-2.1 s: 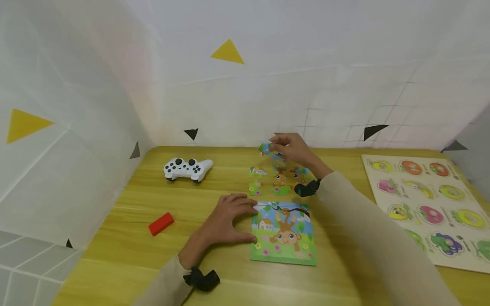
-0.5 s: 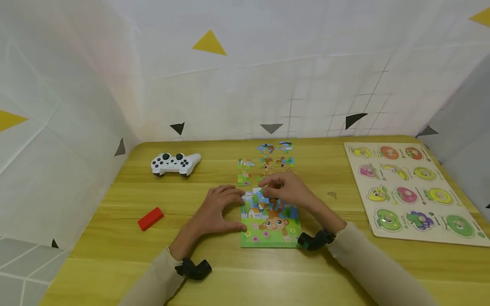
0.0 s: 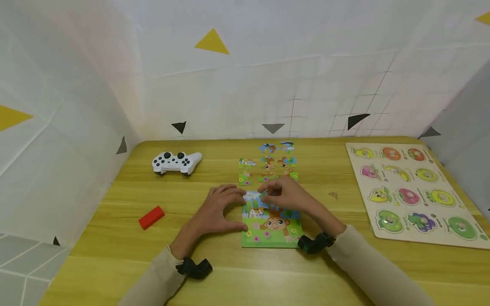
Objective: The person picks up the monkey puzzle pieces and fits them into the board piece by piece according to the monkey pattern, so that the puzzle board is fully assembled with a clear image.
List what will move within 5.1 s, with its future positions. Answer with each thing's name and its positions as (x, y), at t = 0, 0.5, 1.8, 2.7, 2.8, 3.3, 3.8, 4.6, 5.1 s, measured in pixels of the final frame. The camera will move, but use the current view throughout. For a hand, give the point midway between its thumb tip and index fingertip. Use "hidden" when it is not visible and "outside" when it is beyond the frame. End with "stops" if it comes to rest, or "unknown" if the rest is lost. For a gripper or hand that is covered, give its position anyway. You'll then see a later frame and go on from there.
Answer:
right hand: (265, 197) (264, 205) (262, 205) (259, 204) (259, 204) (259, 204) (259, 204) (269, 187) (280, 174)

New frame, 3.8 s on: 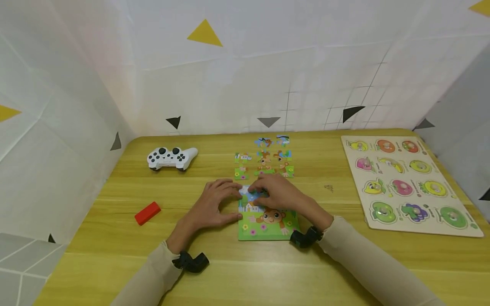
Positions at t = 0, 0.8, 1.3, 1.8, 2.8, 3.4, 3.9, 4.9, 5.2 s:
right hand: (255, 198) (265, 181) (276, 168) (279, 161) (280, 148) (276, 145) (273, 144) stops

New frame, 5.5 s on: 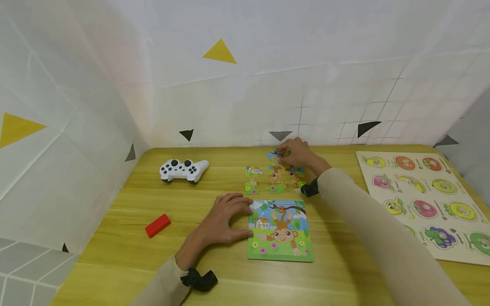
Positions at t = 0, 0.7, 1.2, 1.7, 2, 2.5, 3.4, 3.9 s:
puzzle piece with branch and monkey tail: (274, 156) (275, 155) (274, 155) (273, 152) (276, 158) (280, 172) (279, 199) (277, 208)
right hand: (282, 156) (283, 156) (281, 156) (282, 152) (285, 158) (291, 171) (287, 200) (285, 207)

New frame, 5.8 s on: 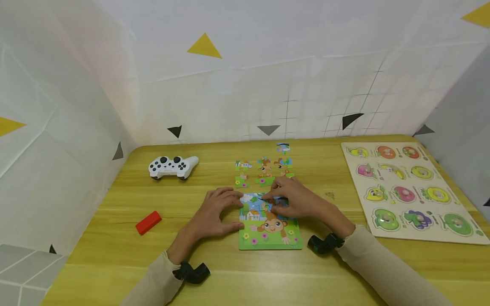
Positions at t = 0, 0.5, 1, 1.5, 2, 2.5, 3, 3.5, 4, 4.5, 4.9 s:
right hand: (272, 203) (271, 204) (270, 205) (270, 204) (273, 200) (281, 189) (289, 177) (296, 165) (297, 157) (295, 153) (292, 150)

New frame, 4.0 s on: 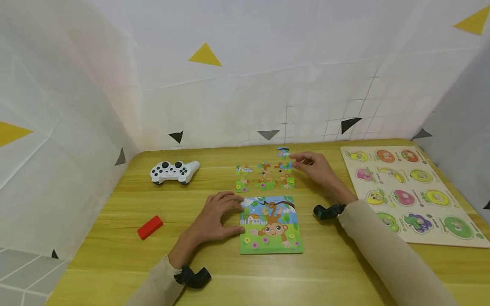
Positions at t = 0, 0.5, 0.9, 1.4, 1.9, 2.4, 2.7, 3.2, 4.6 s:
puzzle piece with dark branch and sky: (283, 152) (283, 152) (283, 152) (283, 152) (283, 152) (285, 151) (285, 150) (287, 149) (298, 151)
right hand: (297, 160) (295, 157) (291, 154) (289, 152) (289, 151) (289, 152) (289, 151) (291, 148) (304, 147)

